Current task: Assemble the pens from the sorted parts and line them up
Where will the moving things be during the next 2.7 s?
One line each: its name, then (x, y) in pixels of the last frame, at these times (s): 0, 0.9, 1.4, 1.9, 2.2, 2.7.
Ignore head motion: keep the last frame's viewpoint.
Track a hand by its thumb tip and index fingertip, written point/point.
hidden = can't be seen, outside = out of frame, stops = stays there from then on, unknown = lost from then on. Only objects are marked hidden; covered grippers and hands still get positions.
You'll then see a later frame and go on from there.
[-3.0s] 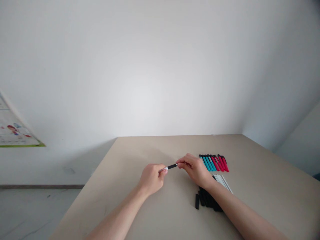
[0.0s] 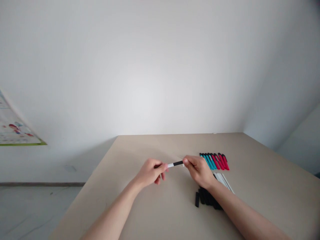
white pen with black grip: (171, 165) (171, 162) (182, 167) (180, 168) (177, 161) (172, 163)
left hand: (168, 167)/(165, 176) (165, 163)/(164, 171) (179, 198)/(184, 182) (183, 195)/(187, 194) (171, 173)/(176, 169) (171, 166)/(173, 165)
right hand: (182, 160)/(189, 171) (184, 156)/(190, 169) (181, 157)/(181, 166) (178, 161)/(180, 172) (177, 163)/(175, 163) (174, 172)/(167, 173)

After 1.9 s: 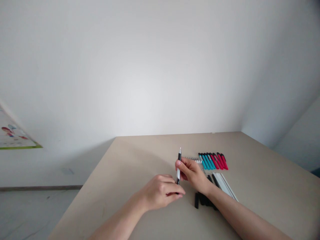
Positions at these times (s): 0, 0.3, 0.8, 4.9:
white pen with black grip: (179, 169) (176, 162) (171, 164) (134, 158)
left hand: (182, 196)/(186, 196) (170, 175)/(175, 170) (170, 167)/(172, 166) unknown
right hand: (177, 162)/(179, 173) (176, 164)/(174, 164) (173, 173)/(165, 174) unknown

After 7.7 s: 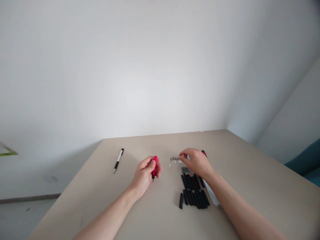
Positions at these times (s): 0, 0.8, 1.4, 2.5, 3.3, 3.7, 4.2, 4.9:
red pen barrel: (155, 167) (160, 171) (160, 172) (162, 174) (154, 164) (156, 167) (158, 171) (158, 170)
white ink refill: (217, 191) (217, 191) (218, 190) (178, 196) (166, 161) (167, 161) (165, 168) (164, 168)
left hand: (157, 160)/(159, 163) (164, 171)/(165, 177) (164, 171)/(165, 176) (167, 175)/(168, 176) (156, 164)/(156, 168) (161, 167)/(161, 170) (164, 170)/(167, 174) (162, 170)/(164, 171)
right hand: (182, 156)/(181, 158) (211, 178)/(215, 180) (212, 174)/(218, 176) (170, 181)/(174, 184) (175, 156)/(175, 157) (177, 154)/(177, 158) (170, 164)/(170, 167) (182, 154)/(180, 155)

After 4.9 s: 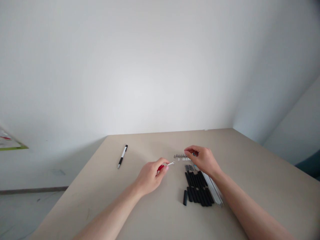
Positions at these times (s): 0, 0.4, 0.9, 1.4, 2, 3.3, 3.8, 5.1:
white ink refill: (169, 165) (168, 164) (168, 164) (168, 164) (167, 164) (168, 165) (168, 165) (183, 155)
small white plastic pen insert: (174, 162) (174, 162) (174, 162) (175, 162) (178, 162) (186, 152) (188, 150) hidden
right hand: (186, 152)/(184, 153) (182, 159)/(178, 159) (181, 160)/(177, 159) (177, 161)/(175, 162) (180, 162)/(178, 165) (189, 153)/(186, 153) (190, 152)/(188, 154) (195, 145)/(192, 149)

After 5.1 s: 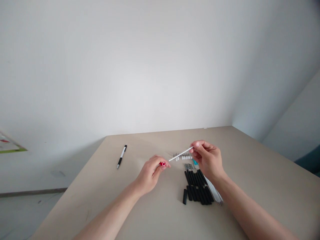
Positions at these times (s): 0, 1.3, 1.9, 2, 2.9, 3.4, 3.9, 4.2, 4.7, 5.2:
white ink refill: (182, 154) (170, 162) (170, 164) (170, 164) (168, 163) (168, 163) (168, 167) (168, 165) stops
small metal spring: hidden hidden hidden hidden (179, 163) (176, 162) (170, 166) (171, 163) stops
right hand: (193, 143)/(191, 148) (178, 156)/(177, 158) (187, 165)/(185, 164) (187, 165)/(185, 165) (182, 164)/(183, 167) (176, 161)/(177, 165) (170, 166)/(168, 167) (175, 158)/(174, 160) (187, 169)/(185, 170) (184, 177)/(186, 176)

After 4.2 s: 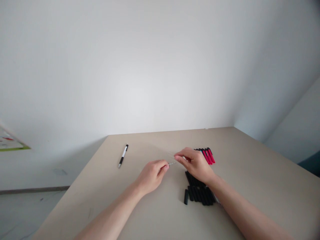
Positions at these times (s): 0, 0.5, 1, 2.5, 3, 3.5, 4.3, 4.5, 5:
black pen tube: (188, 178) (188, 178) (183, 181) (179, 160) (174, 164) (172, 165) stops
left hand: (167, 166)/(168, 173) (167, 164)/(168, 168) (167, 165)/(167, 171) (165, 164)/(166, 171) (167, 167)/(170, 166) (168, 168)/(169, 171) stops
right hand: (176, 158)/(175, 160) (189, 170)/(187, 171) (186, 177)/(187, 176) (179, 161)/(178, 162) (173, 165)/(173, 164) (171, 165)/(171, 166) (172, 168)/(175, 172) (172, 167)/(179, 175) (172, 169)/(177, 174)

